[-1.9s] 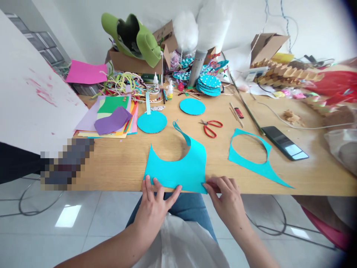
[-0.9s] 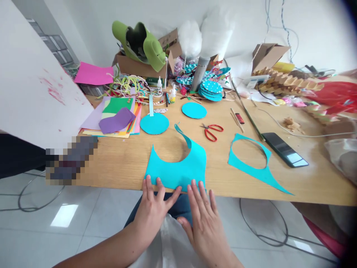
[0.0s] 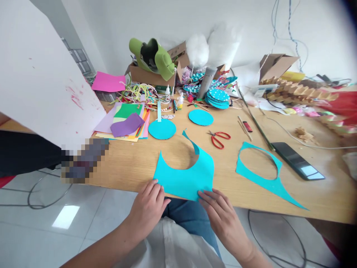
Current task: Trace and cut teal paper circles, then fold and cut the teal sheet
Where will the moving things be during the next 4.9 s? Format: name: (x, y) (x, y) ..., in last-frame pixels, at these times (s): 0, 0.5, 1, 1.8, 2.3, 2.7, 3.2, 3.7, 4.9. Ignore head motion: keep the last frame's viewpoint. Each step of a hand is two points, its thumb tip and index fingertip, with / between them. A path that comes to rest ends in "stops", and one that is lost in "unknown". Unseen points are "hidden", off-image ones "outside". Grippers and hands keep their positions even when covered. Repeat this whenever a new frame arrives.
large teal paper sheet with a circular cutout: (186, 176) (184, 154) (167, 160) (171, 168) stops
left hand: (169, 198)/(165, 191) (180, 167)/(176, 173) (180, 178)/(180, 185) (172, 190)/(175, 188) (159, 180)/(164, 180) (154, 177)/(156, 178) (154, 174)/(154, 177) (153, 172)/(152, 174) (149, 171)/(150, 172)
right hand: (209, 208)/(198, 202) (187, 191)/(190, 178) (196, 184)/(187, 175) (193, 196)/(186, 190) (191, 183)/(189, 188) (192, 182)/(193, 187) (198, 180)/(201, 186) (197, 179)/(201, 185) (200, 180)/(204, 189)

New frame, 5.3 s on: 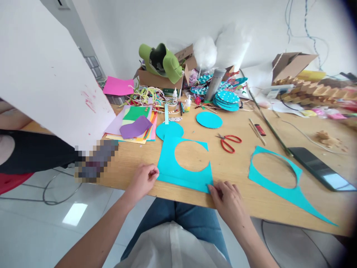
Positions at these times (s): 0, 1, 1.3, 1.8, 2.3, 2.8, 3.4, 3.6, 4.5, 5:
left hand: (157, 174)/(159, 177) (155, 175)/(158, 174) (156, 174)/(158, 175) (156, 175)/(158, 177) (154, 175)/(159, 177) (154, 175)/(159, 176) (154, 178)/(161, 180) (160, 182)/(164, 187) (183, 208)/(180, 183) (191, 211)/(191, 185)
right hand: (209, 186)/(214, 195) (209, 186)/(215, 195) (210, 185)/(217, 196) (209, 185)/(216, 195) (209, 185)/(216, 196) (208, 186)/(216, 197) (208, 186)/(215, 196) (208, 186)/(215, 196) (213, 188)/(214, 188) (212, 192)/(206, 186)

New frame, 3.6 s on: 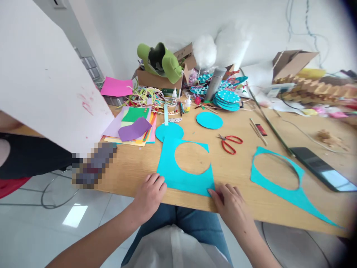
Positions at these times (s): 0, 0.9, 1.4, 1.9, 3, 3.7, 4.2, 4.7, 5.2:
large teal paper sheet with a circular cutout: (180, 173) (179, 174) (179, 174) (180, 173) (180, 172) (180, 174) (180, 176) (182, 187) (184, 191)
left hand: (160, 186)/(164, 191) (184, 213)/(181, 186) (193, 216)/(192, 189) (186, 205)/(190, 190) (170, 204)/(165, 184) (166, 201)/(163, 185) (161, 204)/(164, 189) (161, 204)/(168, 201) (163, 200)/(169, 204)
right hand: (210, 189)/(217, 200) (215, 191)/(216, 191) (214, 196)/(208, 190) (177, 224)/(190, 191) (184, 223)/(193, 191) (191, 214)/(194, 193) (199, 213)/(195, 196) (215, 218)/(201, 206) (218, 212)/(208, 206)

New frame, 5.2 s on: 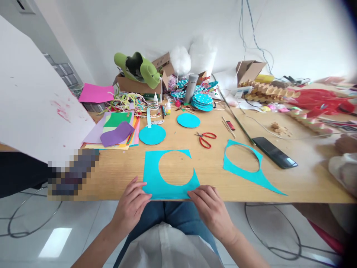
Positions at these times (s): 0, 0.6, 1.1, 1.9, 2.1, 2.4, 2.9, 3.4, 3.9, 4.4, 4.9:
large teal paper sheet with a circular cutout: (165, 185) (158, 181) (154, 174) (173, 148) (176, 150) (173, 161) (171, 165) (171, 164) (169, 164) (167, 164) (166, 162)
left hand: (146, 196)/(152, 199) (144, 189)/(144, 194) (140, 181)/(141, 180) (174, 200)/(159, 173) (167, 189)/(168, 179) (150, 184)/(157, 184) (141, 182)/(144, 184) (138, 181)/(130, 172) (138, 180)/(135, 172) (137, 177)/(132, 172) (136, 177)/(131, 171)
right hand: (195, 199)/(187, 195) (197, 184)/(195, 187) (195, 176)/(192, 178) (181, 154)/(186, 160) (182, 154)/(184, 158) (186, 164)/(186, 168) (194, 167)/(195, 171) (194, 167)/(195, 172) (191, 170)/(192, 174) (184, 177)/(186, 172) (188, 174)/(186, 175)

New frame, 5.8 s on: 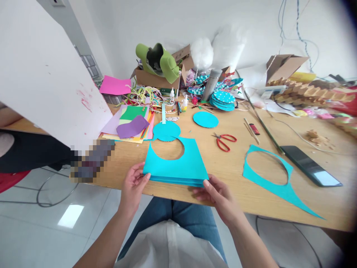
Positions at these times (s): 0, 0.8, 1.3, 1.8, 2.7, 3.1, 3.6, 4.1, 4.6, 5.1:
large teal paper sheet with a circular cutout: (182, 163) (183, 166) (184, 168) (185, 168) (184, 172) (183, 173) (186, 174) (187, 175) stops
left hand: (151, 173)/(145, 164) (151, 177)/(147, 167) (152, 179)/(148, 167) (151, 178)/(147, 167) (156, 186)/(165, 184) (155, 186)/(164, 186) (157, 189)/(165, 186) (158, 188)/(166, 189) (160, 189)/(167, 191) (156, 182)/(160, 182)
right hand: (203, 180)/(197, 180) (200, 180)/(198, 182) (201, 182)/(199, 178) (205, 180)/(202, 172) (206, 182)/(201, 181) (203, 204)/(206, 181) (240, 202)/(243, 183) (199, 205)/(194, 192) (204, 205)/(197, 197) (205, 194)/(205, 199)

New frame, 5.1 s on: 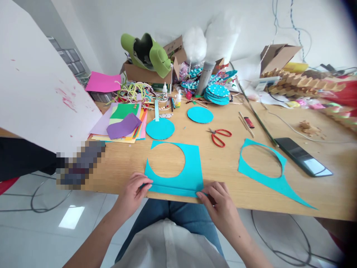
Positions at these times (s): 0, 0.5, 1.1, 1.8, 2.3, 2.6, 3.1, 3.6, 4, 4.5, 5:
left hand: (149, 184)/(153, 184) (148, 181)/(150, 178) (149, 180)/(149, 175) (149, 188)/(149, 190) (150, 188)/(150, 193) (151, 188)/(151, 194) (146, 194)/(152, 196) (148, 189)/(148, 195) (147, 184)/(144, 192) (147, 182)/(142, 191) (147, 181)/(141, 190)
right hand: (200, 193)/(200, 198) (197, 189)/(203, 195) (198, 188)/(203, 195) (200, 192)/(203, 194) (193, 197)/(187, 189) (183, 198)/(177, 192) (184, 200)/(177, 197) (182, 192)/(182, 198) (189, 191)/(190, 198) (194, 188)/(200, 194) (201, 191)/(207, 197)

